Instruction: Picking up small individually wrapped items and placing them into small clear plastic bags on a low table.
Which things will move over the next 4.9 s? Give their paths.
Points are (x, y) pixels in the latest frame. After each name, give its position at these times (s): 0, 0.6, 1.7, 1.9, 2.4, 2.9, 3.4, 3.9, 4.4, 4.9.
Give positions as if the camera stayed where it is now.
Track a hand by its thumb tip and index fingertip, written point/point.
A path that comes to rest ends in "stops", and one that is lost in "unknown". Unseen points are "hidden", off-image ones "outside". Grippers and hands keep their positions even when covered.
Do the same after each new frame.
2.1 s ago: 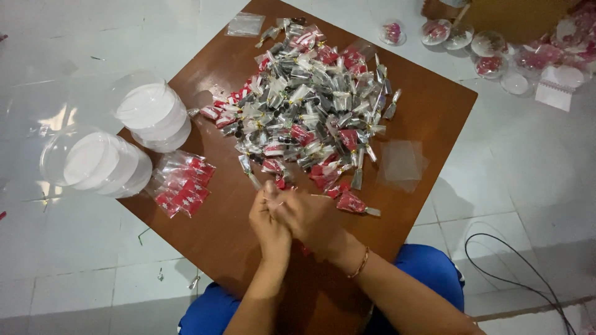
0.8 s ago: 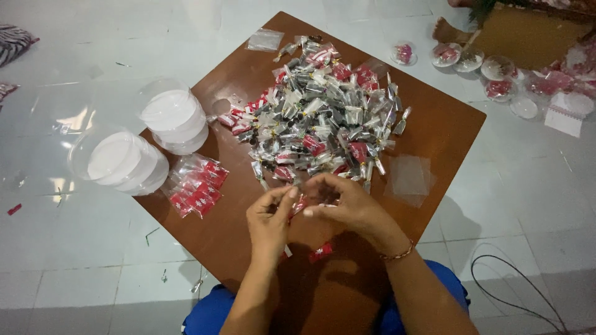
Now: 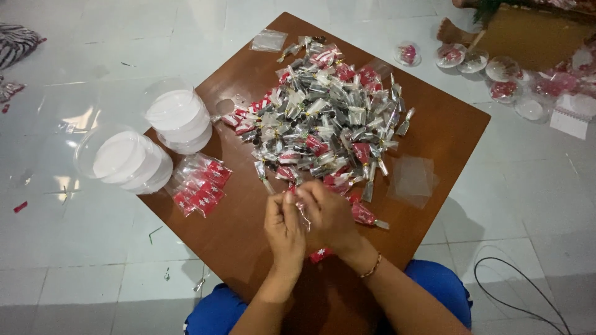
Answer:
small clear plastic bag: (302, 210) (313, 206) (299, 205) (305, 205) (310, 210) (310, 212) (308, 180) (315, 207) (319, 218) (321, 217)
left hand: (287, 196)/(297, 202) (302, 196)/(293, 179) (289, 197)/(299, 202) (292, 198)/(302, 204) (285, 193)/(295, 202) (289, 194)/(299, 203) (272, 184)/(289, 188) (311, 207)/(320, 203) (313, 211)/(323, 208) (316, 212)/(322, 207)
right hand: (295, 200)/(294, 195) (314, 189)/(310, 189) (294, 206)/(296, 204) (302, 193)/(307, 198) (322, 175)/(308, 188) (311, 185)/(308, 198) (322, 185)/(319, 184) (310, 200)/(311, 182) (312, 191)/(318, 203) (317, 192)/(318, 198)

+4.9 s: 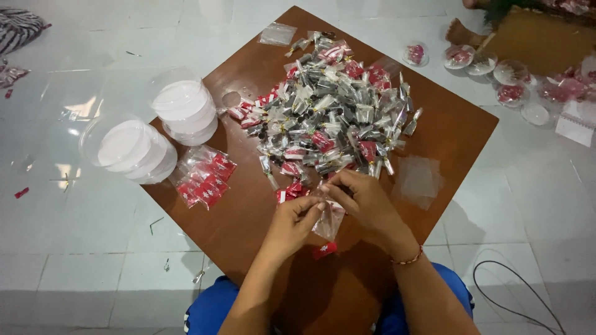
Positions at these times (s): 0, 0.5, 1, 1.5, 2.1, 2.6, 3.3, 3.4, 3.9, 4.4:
small clear plastic bag: (328, 212) (303, 181) (290, 181) (299, 184) (308, 188) (308, 187) (312, 189) (313, 191) (313, 192) (317, 189)
red wrapped packet: hidden hidden hidden (317, 202) (327, 178) (327, 180) (319, 188) (318, 191) (315, 199) (321, 196)
left hand: (322, 207)/(328, 202) (299, 190)/(299, 182) (285, 183)/(280, 172) (301, 193)/(295, 177) (309, 201)/(307, 183) (307, 199)/(305, 182) (310, 201)/(311, 187) (312, 202)/(313, 188) (317, 204)/(317, 195) (316, 201)/(315, 194)
right hand: (324, 187)/(325, 192) (336, 174)/(325, 169) (305, 217)/(302, 205) (317, 214)/(320, 204) (339, 177)/(336, 168) (338, 183)/(336, 173) (328, 196)/(324, 190) (326, 202)/(325, 193) (330, 203)/(328, 201) (329, 199)/(327, 195)

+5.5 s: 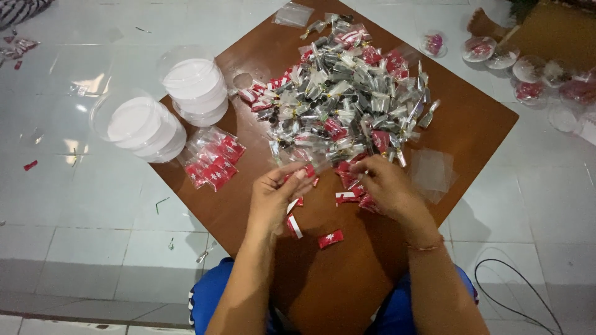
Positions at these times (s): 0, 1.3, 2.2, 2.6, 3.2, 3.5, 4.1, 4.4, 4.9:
small clear plastic bag: (312, 166) (323, 162) (323, 172) (329, 181) (329, 195) (331, 197) (323, 185) (306, 165) (312, 167)
red wrapped packet: (306, 173) (313, 174) (317, 181) (320, 190) (322, 197) (330, 204) (321, 197) (302, 176) (310, 178)
red wrapped packet: (346, 196) (355, 149) (343, 166) (340, 172) (327, 195) (326, 197) (325, 188) (307, 169) (312, 169)
left hand: (304, 172)/(303, 164) (311, 179)/(310, 168) (318, 183)/(317, 170) (328, 193)/(327, 178) (338, 207)/(339, 193) (335, 203)/(337, 186) (324, 183)/(324, 176) (302, 167)/(299, 164) (306, 173)/(304, 162)
right hand: (357, 181)/(352, 174) (359, 160)/(359, 147) (355, 168)/(349, 158) (345, 181)/(350, 170) (338, 198)/(341, 173) (333, 200)/(337, 181) (344, 178)/(333, 172) (366, 187)/(367, 182) (353, 189)/(359, 181)

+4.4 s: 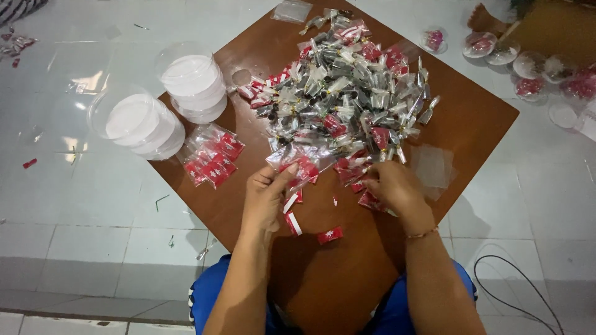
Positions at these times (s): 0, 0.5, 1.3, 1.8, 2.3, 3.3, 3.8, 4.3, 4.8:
small clear plastic bag: (305, 164) (312, 165) (326, 171) (333, 180) (334, 186) (323, 168) (329, 186) (251, 144) (211, 150)
red wrapped packet: (302, 174) (309, 176) (320, 183) (324, 190) (334, 196) (313, 171) (330, 194) (258, 150) hidden
red wrapped packet: (306, 167) (311, 168) (321, 174) (323, 184) (334, 190) (322, 172) (329, 190) (255, 145) hidden
red wrapped packet: (358, 186) (357, 181) (344, 164) (340, 172) (333, 180) (328, 174) (321, 188) (251, 144) hidden
left hand: (301, 165)/(298, 162) (305, 172)/(303, 161) (316, 179)/(314, 168) (332, 192)/(330, 173) (337, 190)/(337, 177) (326, 170)/(324, 162) (325, 189)/(322, 179) (247, 144)/(244, 140) (224, 154)/(213, 151)
right hand: (365, 186)/(367, 180) (353, 187)/(358, 179) (357, 165)/(350, 155) (348, 182)/(359, 158) (342, 188)/(342, 170) (346, 169)/(344, 156) (336, 184)/(333, 171) (343, 169)/(341, 161) (372, 161)/(370, 153)

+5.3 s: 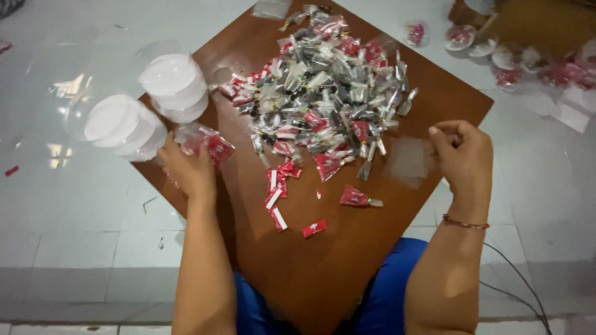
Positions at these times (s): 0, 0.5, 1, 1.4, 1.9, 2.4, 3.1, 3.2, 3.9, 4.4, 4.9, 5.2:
small clear plastic bag: (410, 158) (409, 156) (408, 159) (418, 155) (306, 178) (296, 175) (287, 176) (290, 174) (300, 183) (300, 178) (306, 183) (301, 179)
left hand: (203, 143)/(173, 132) (275, 157)/(255, 137) (289, 164)/(272, 141) (293, 160)/(284, 147) (288, 154)/(293, 158) (281, 161)/(295, 175) (280, 162)/(292, 180) (280, 161)/(292, 180) (279, 160)/(290, 177) (277, 155)/(286, 163) (295, 162)/(303, 166) (289, 164)/(298, 172)
right hand: (433, 131)/(431, 133) (404, 156)/(421, 149) (404, 159)/(424, 148) (429, 130)/(426, 126) (310, 163)/(306, 161) (293, 166)/(295, 164) (284, 177)/(285, 174) (290, 175)/(289, 175) (292, 168)/(295, 171) (308, 152)/(305, 157) (301, 163)/(299, 162) (306, 154)/(303, 163)

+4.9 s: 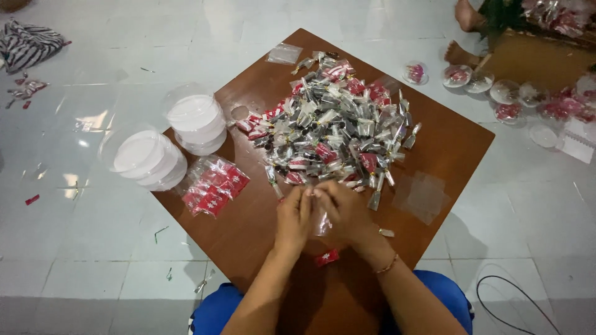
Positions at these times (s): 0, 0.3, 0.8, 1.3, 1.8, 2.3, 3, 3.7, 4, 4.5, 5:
small clear plastic bag: (319, 212) (315, 208) (319, 221) (320, 213) (328, 215) (327, 214) (323, 223) (298, 187) (299, 186) (300, 186) (310, 188)
red wrapped packet: (292, 251) (292, 251) (292, 251) (292, 251) (292, 251) (292, 251) (292, 251) (292, 251) (289, 242) (310, 216) (342, 177)
left hand: (310, 192)/(316, 196) (304, 194)/(312, 202) (307, 194)/(313, 199) (310, 193)/(313, 196) (333, 216)/(332, 209) (315, 218)/(316, 211) (319, 209)/(321, 201) (293, 192)/(292, 183) (293, 190)/(292, 182) (297, 189)/(292, 180) (308, 195)/(302, 184)
right hand: (316, 193)/(313, 192) (320, 185)/(317, 193) (318, 195)/(321, 206) (316, 217)/(315, 193) (320, 217)/(325, 200) (334, 204)/(327, 201) (326, 210)/(323, 202) (301, 263)/(310, 252) (287, 266)/(271, 241) (311, 239)/(310, 234) (338, 185)/(335, 175)

